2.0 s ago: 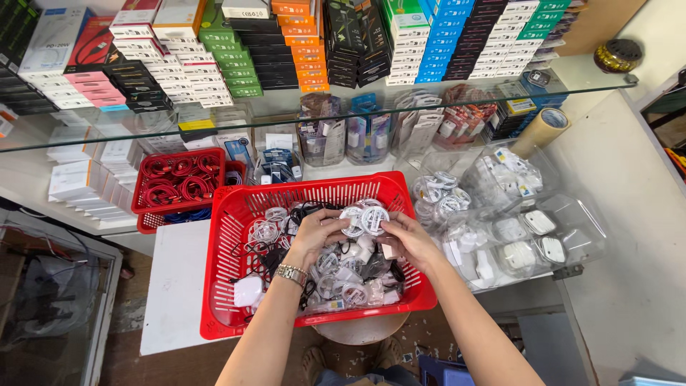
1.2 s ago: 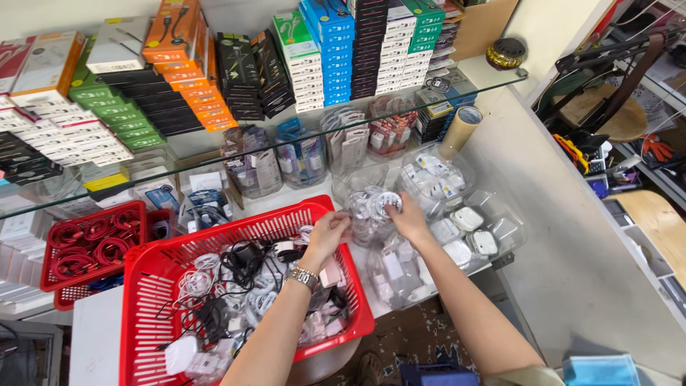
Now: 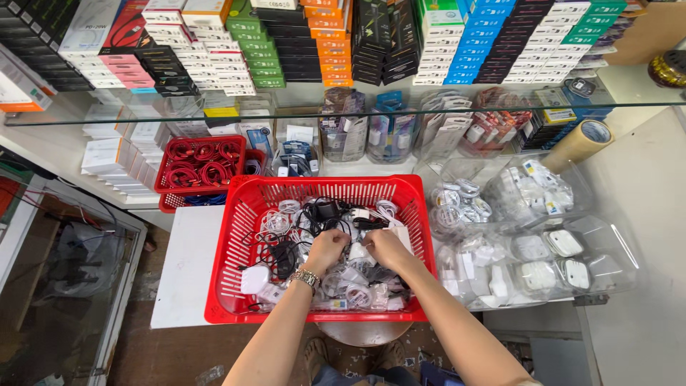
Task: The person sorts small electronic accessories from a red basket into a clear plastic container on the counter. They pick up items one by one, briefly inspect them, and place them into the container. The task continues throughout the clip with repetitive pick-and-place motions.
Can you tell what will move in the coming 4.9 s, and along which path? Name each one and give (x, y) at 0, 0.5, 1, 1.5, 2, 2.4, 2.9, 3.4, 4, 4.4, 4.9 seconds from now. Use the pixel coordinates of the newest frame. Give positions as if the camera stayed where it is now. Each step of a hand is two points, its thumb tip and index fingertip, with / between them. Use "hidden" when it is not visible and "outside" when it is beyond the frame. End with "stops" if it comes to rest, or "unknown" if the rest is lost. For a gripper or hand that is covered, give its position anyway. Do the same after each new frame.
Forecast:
white square earphone case: hidden hidden (364, 210) (376, 214) (419, 208) (548, 235) (530, 249) (536, 245) stops
left hand: (345, 238)/(348, 239) (333, 241)/(336, 241) (356, 213)/(364, 209) (369, 221)/(370, 215) (420, 209)/(418, 197) (557, 236)/(565, 221) (554, 241)/(559, 229) (420, 199)/(423, 194) (313, 239)/(319, 242) (309, 233)/(306, 219) (316, 257)/(310, 255)
right hand: (371, 247)/(365, 244) (363, 261)/(366, 245) (374, 231)/(377, 207) (391, 218)/(391, 210) (439, 214)/(437, 202) (577, 234)/(578, 230) (562, 225)/(563, 220) (431, 208)/(426, 205) (319, 232)/(315, 224) (336, 237)/(334, 232) (341, 245)/(342, 240)

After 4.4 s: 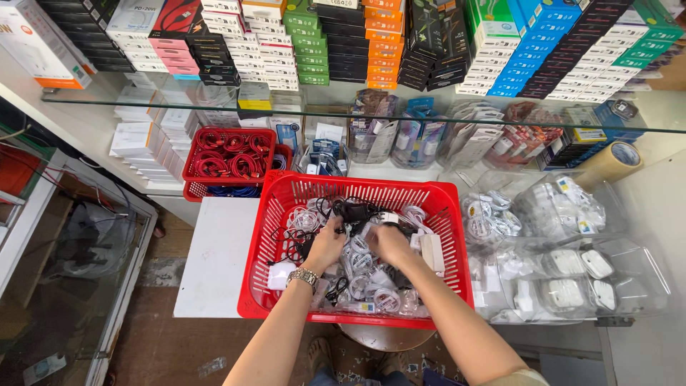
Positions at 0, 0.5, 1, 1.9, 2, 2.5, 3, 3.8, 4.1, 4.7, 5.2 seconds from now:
coiled white cable: hidden hidden (400, 227) (529, 212) (525, 212) hidden hidden hidden hidden hidden hidden
white square earphone case: hidden hidden hidden hidden hidden hidden hidden (373, 232) (407, 214) (492, 225) (599, 233)
left hand: (343, 234)/(339, 219) (346, 258)/(339, 256) (384, 225)/(390, 227) (508, 221)/(509, 208) (506, 227)/(510, 213) (471, 203)/(479, 201) (364, 234)/(365, 228) (368, 238)/(370, 243) (394, 221)/(401, 215) (481, 227)/(485, 222) (594, 232)/(586, 222)
right hand: (370, 240)/(367, 235) (373, 249)/(374, 243) (409, 230)/(407, 221) (539, 217)/(543, 210) (534, 218)/(547, 205) (500, 202)/(497, 197) (395, 254)/(390, 246) (382, 243)/(380, 231) (426, 224)/(428, 201) (507, 231)/(500, 217) (614, 250)/(599, 252)

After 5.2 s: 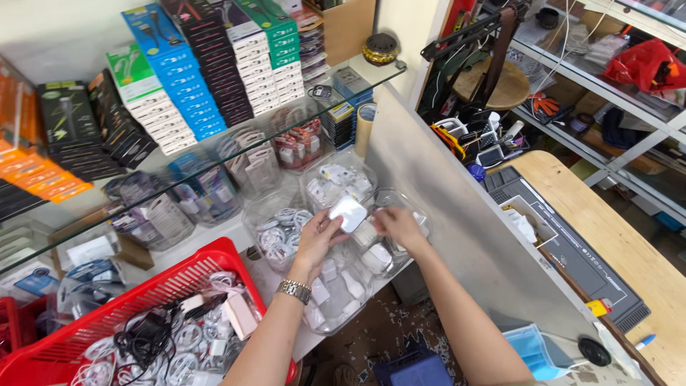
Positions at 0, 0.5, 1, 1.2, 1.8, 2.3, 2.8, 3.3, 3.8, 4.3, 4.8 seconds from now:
white square earphone case: (366, 232) (366, 233) (384, 218) stops
white square earphone case: (347, 213) (345, 213) (335, 216) (333, 217) (334, 219) (332, 217) (330, 217) (339, 208) (330, 216) (342, 214) (347, 208)
white square earphone case: hidden hidden (368, 241) (367, 240) (376, 212) (330, 220) (328, 220) (338, 211) (322, 217) (336, 221) (345, 216)
white square earphone case: hidden hidden hidden hidden (366, 240) (366, 240) (366, 238) (347, 213) (334, 220) (328, 230) (342, 225)
left hand: (339, 218)/(339, 209) (337, 217)/(337, 209) (326, 220)/(321, 212) (325, 222)/(324, 213) (317, 219)/(325, 215) (331, 212)/(330, 212) (326, 211)/(325, 210) (343, 202)/(340, 199) (315, 210)/(332, 205) (329, 231)/(333, 199) (345, 228)/(343, 199)
right hand: (377, 212)/(375, 217) (372, 230)/(376, 225) (385, 227)/(388, 227) (371, 248)/(375, 245) (384, 219)/(382, 217) (373, 211)/(371, 219) (365, 239)/(359, 239) (365, 208)/(357, 209) (356, 242)/(364, 246) (359, 238)/(362, 240) (385, 211)/(387, 202)

